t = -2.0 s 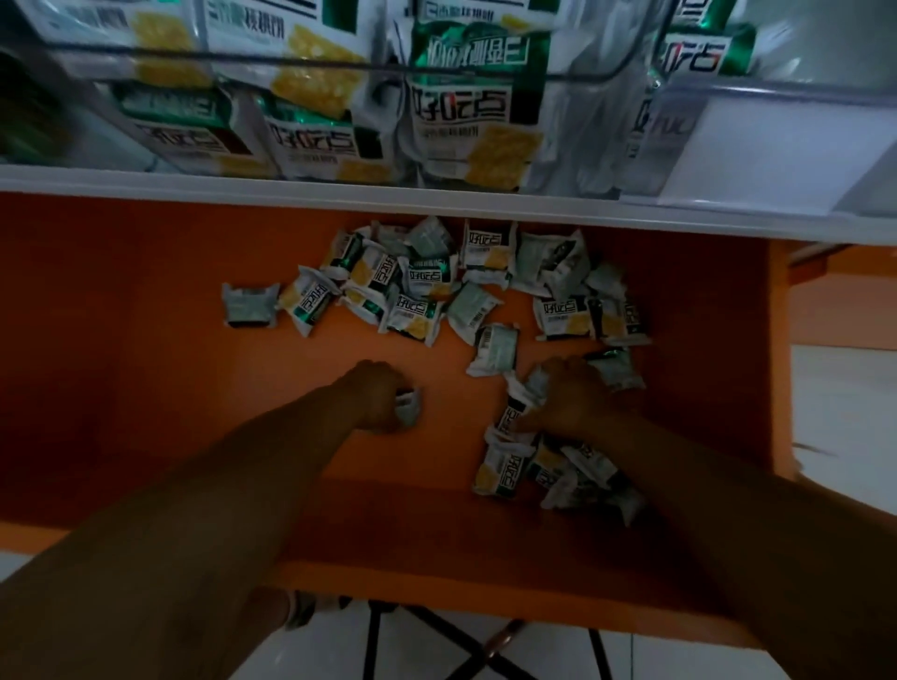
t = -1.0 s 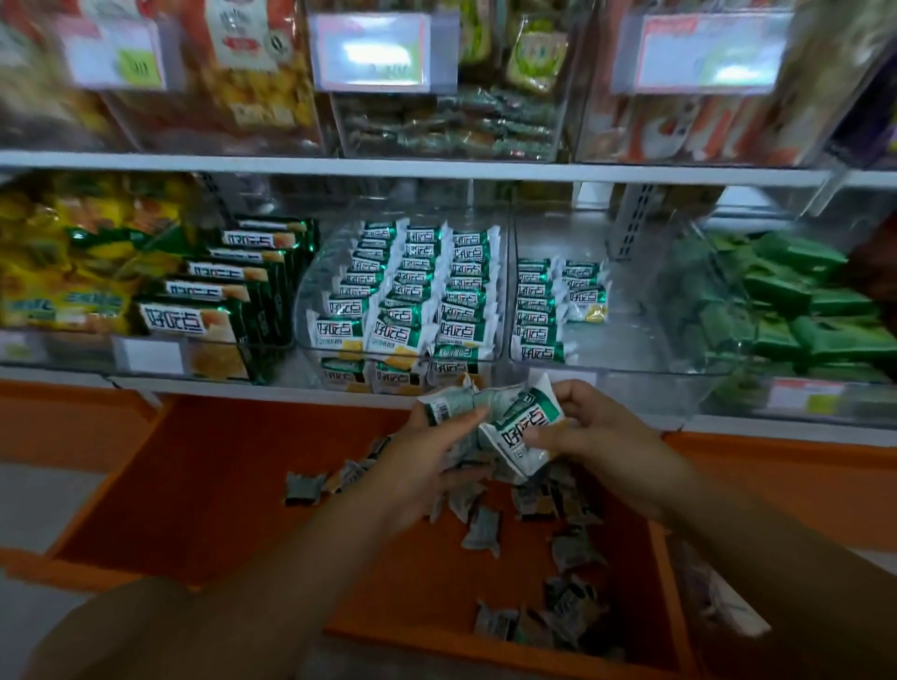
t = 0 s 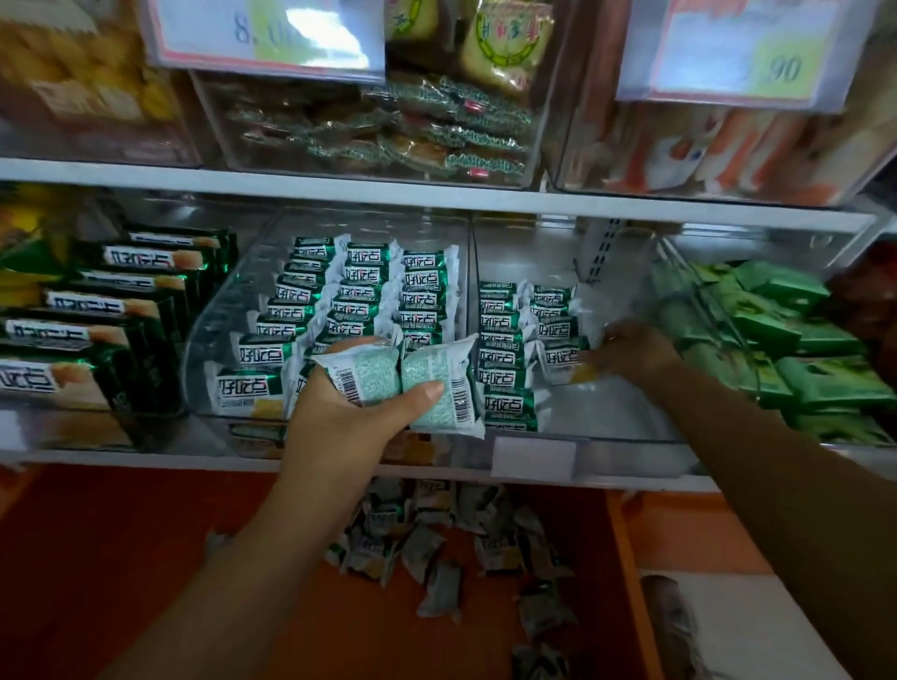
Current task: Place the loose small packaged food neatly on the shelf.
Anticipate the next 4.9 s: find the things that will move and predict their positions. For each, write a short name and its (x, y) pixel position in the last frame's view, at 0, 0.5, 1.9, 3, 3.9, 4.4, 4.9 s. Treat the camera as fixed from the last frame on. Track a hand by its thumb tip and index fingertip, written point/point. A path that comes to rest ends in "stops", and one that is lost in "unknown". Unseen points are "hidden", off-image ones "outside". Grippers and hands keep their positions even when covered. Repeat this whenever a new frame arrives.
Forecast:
small green-white biscuit packet: (442, 387) (439, 387) (495, 446) (560, 374) stops
small green-white biscuit packet: (362, 376) (362, 375) (401, 416) (417, 409) (480, 438) (595, 359) (562, 395)
left hand: (439, 378)/(380, 342) (447, 372)/(348, 339) (471, 442)/(441, 399) (439, 393)/(386, 352) (457, 427)/(460, 382) (482, 426)/(461, 357) (472, 421)/(460, 355)
right hand: (573, 361)/(597, 353) (573, 333)/(598, 315) (500, 437)/(494, 427) (567, 366)/(589, 335) (486, 444)/(481, 426) (592, 374)/(612, 345) (562, 407)/(566, 376)

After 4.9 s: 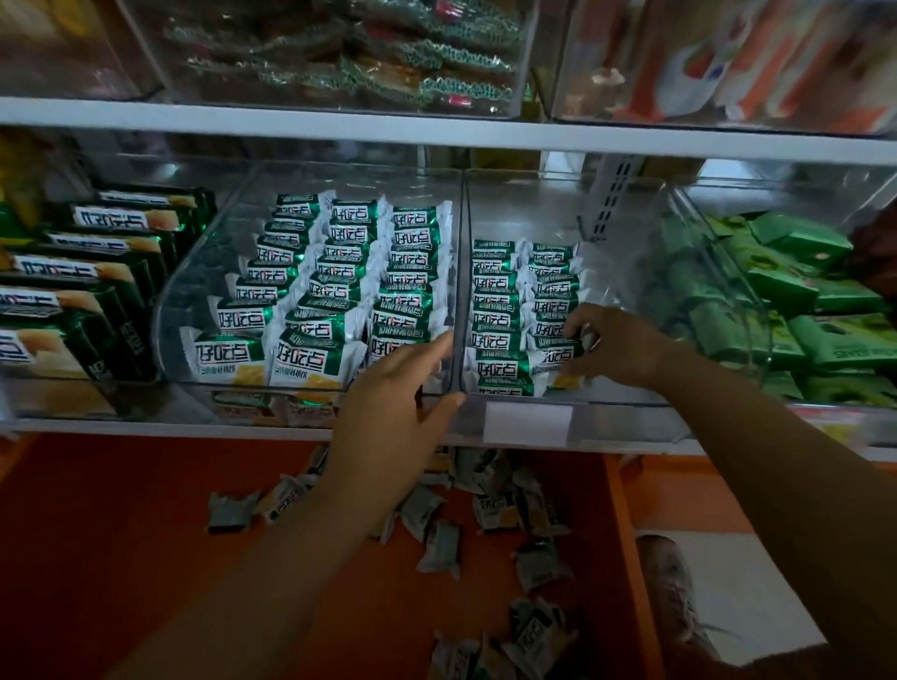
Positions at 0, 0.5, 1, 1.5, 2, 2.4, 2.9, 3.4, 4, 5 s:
small green-white biscuit packet: hidden hidden hidden hidden (481, 541) (473, 508) (477, 534) (501, 417) (582, 376) hidden
small green-white biscuit packet: (496, 510) (496, 510) (496, 510) (474, 541) (457, 554) (433, 520) (413, 552) (406, 442) (407, 396) (500, 369)
small green-white biscuit packet: (440, 548) (440, 548) (442, 542) (438, 566) (421, 554) (408, 513) (376, 488) (369, 401) (365, 352) (398, 366)
left hand: (462, 386)/(450, 317) (399, 564)/(414, 505) (440, 562)/(445, 519) (433, 583)/(429, 534) (424, 565)/(420, 531) (412, 499)/(408, 478) (437, 505)/(402, 438) (421, 408)/(376, 345) (412, 371)/(367, 308) (464, 368)/(414, 301)
right hand: (560, 371)/(566, 339) (515, 536)/(507, 530) (502, 529)/(516, 487) (483, 545)/(503, 507) (456, 568)/(464, 535) (441, 529)/(455, 486) (480, 512)/(468, 426) (484, 429)/(512, 338) (586, 388)/(576, 354) (520, 371)/(532, 339)

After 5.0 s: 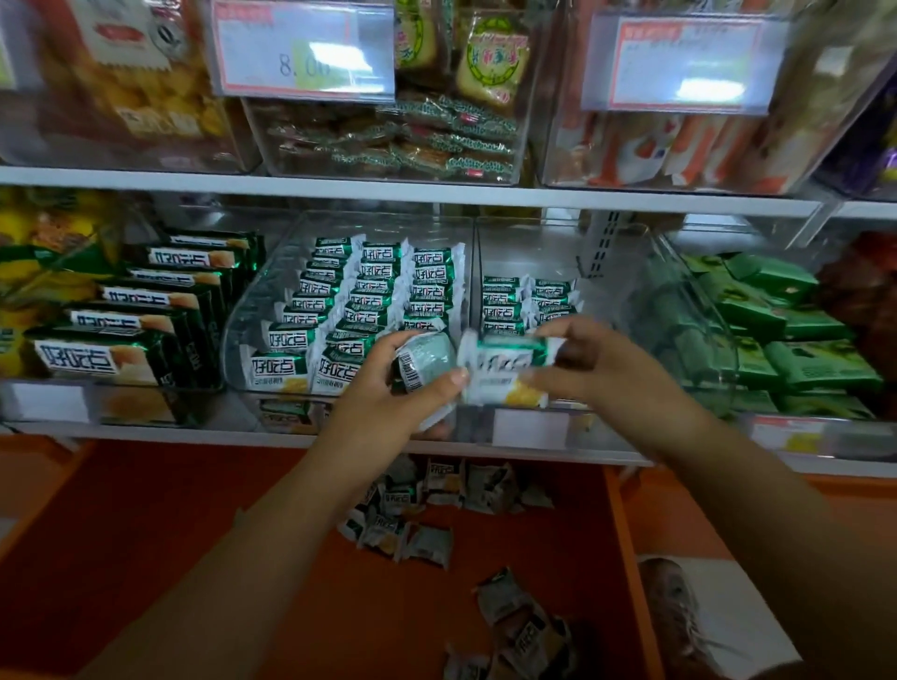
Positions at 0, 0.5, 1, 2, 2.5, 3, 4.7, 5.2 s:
small green-white biscuit packet: (506, 372) (576, 403) (573, 410) stops
small green-white biscuit packet: (426, 367) (422, 368) (447, 371) (488, 388) (492, 383) (625, 280) (596, 299) (596, 299)
left hand: (478, 367)/(437, 320) (431, 367)/(421, 322) (451, 375)/(442, 322) (474, 383)/(474, 354) (488, 388)/(472, 364) (493, 351)/(472, 291) unknown
right hand: (522, 376)/(531, 351) (584, 414)/(571, 392) (561, 342)/(556, 338) (497, 374)/(491, 385) (501, 395)/(502, 363) (618, 295)/(616, 266) unknown

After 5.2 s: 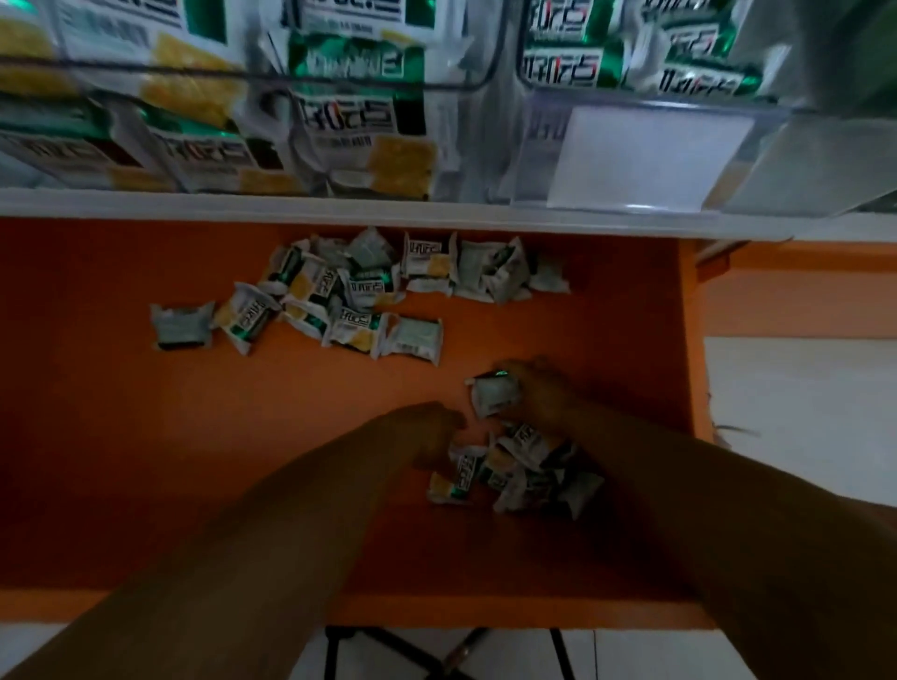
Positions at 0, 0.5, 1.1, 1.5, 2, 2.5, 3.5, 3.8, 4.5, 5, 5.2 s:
small green-white biscuit packet: (530, 446) (530, 446) (509, 445) (531, 462) outside hidden outside outside hidden hidden hidden
small green-white biscuit packet: (493, 393) (516, 389) (497, 413) (544, 425) hidden hidden hidden hidden hidden hidden outside
small green-white biscuit packet: (457, 475) (439, 429) (424, 407) (432, 340) (321, 96) hidden hidden hidden outside outside outside
left hand: (456, 469)/(453, 414) (432, 431)/(415, 411) (429, 408)/(423, 373) (480, 350)/(479, 321) (534, 151)/(379, 88) unknown
right hand: (497, 416)/(497, 366) (503, 397)/(515, 389) (493, 447)/(497, 401) (487, 420)/(497, 327) (791, 188)/(764, 117) outside outside outside outside unknown

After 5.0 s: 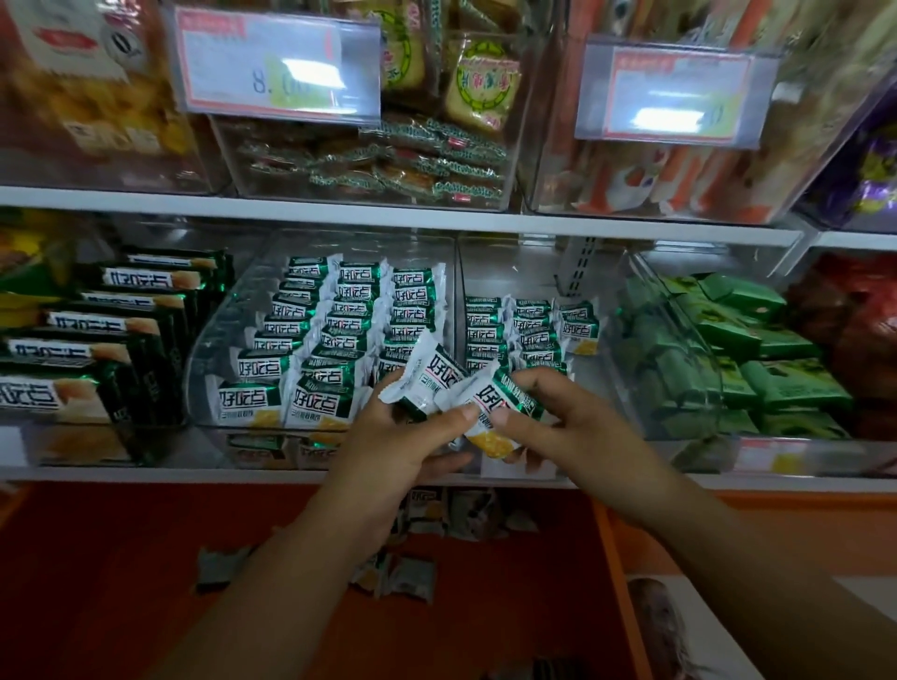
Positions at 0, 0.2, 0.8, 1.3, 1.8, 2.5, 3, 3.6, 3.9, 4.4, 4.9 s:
small green-white biscuit packet: (492, 409) (537, 362) (586, 347) (571, 330) hidden hidden hidden hidden hidden hidden hidden
small green-white biscuit packet: (428, 381) (417, 380) (424, 366) (443, 372) (601, 333) (595, 355) (591, 368) stops
small green-white biscuit packet: hidden hidden hidden hidden hidden hidden hidden outside (500, 657) (479, 580) (482, 503)
small green-white biscuit packet: hidden hidden hidden hidden hidden hidden outside outside (482, 621) (455, 515) (451, 456)
small green-white biscuit packet: hidden hidden hidden hidden hidden hidden outside outside (418, 638) (411, 525) (405, 464)
left hand: (478, 414)/(455, 372) (446, 395)/(419, 364) (431, 383)/(420, 350) (449, 390)/(428, 361) (472, 410)/(455, 353) (432, 487)/(439, 434) outside/(459, 633) outside (427, 641)/(428, 620) (454, 541)/(425, 492) (450, 468)/(425, 411)
right hand: (489, 416)/(486, 397) (542, 363)/(550, 366) (583, 344)/(582, 326) (494, 348)/(476, 335) (603, 323)/(607, 311) (569, 344)/(574, 313) (525, 673)/(511, 631) outside (492, 627)/(504, 618) (467, 515)/(482, 499) (483, 445)/(515, 441)

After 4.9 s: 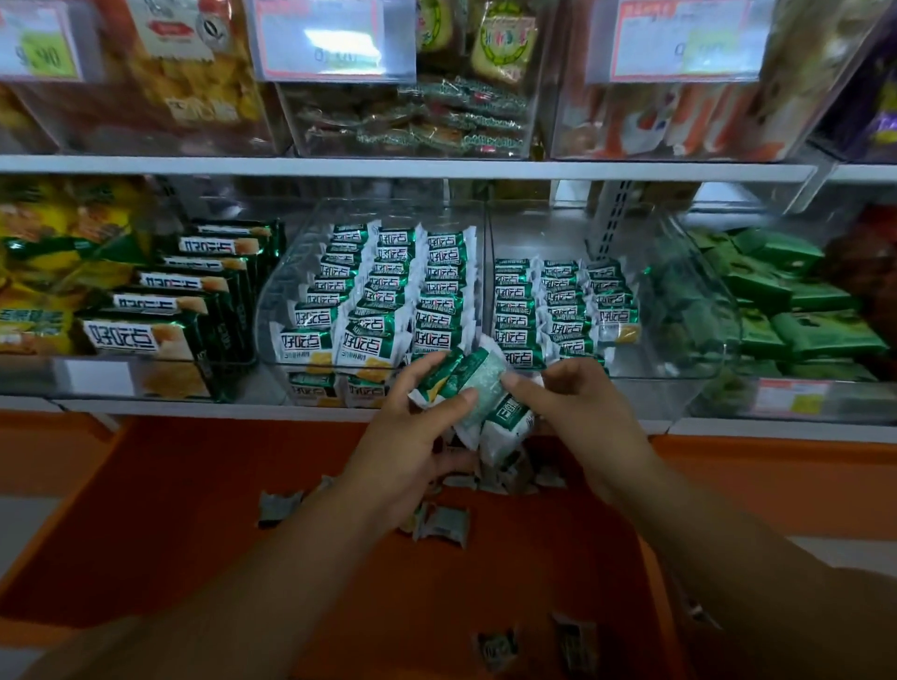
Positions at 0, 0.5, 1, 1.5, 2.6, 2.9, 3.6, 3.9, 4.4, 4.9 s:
small green-white biscuit packet: (507, 425) (508, 393) (609, 289) (624, 334) (611, 317) (611, 317) (611, 317) (611, 317) (611, 317) hidden
small green-white biscuit packet: (479, 384) (469, 351) (464, 328) (478, 330) (516, 373) (516, 370) (632, 325) (628, 350) (619, 332) hidden
small green-white biscuit packet: (440, 381) (429, 345) (422, 315) (436, 312) (447, 354) (460, 350) (492, 359) (493, 362) (506, 368) (551, 326)
left hand: (478, 389)/(457, 344) (466, 359)/(439, 318) (455, 334)/(428, 296) (467, 340)/(439, 299) (460, 346)/(450, 335) (509, 367)/(487, 326) (489, 367)/(484, 335) (493, 366)/(493, 338) (505, 363)/(500, 345) (513, 355)/(499, 321)
right hand: (508, 372)/(538, 374) (518, 352)/(499, 349) (605, 301)/(614, 268) (626, 336)/(611, 310) (512, 397)/(498, 346) (528, 361)/(518, 360) (629, 322)/(616, 299) (626, 351)/(617, 326) (522, 363)/(514, 328) (561, 331)/(551, 329)

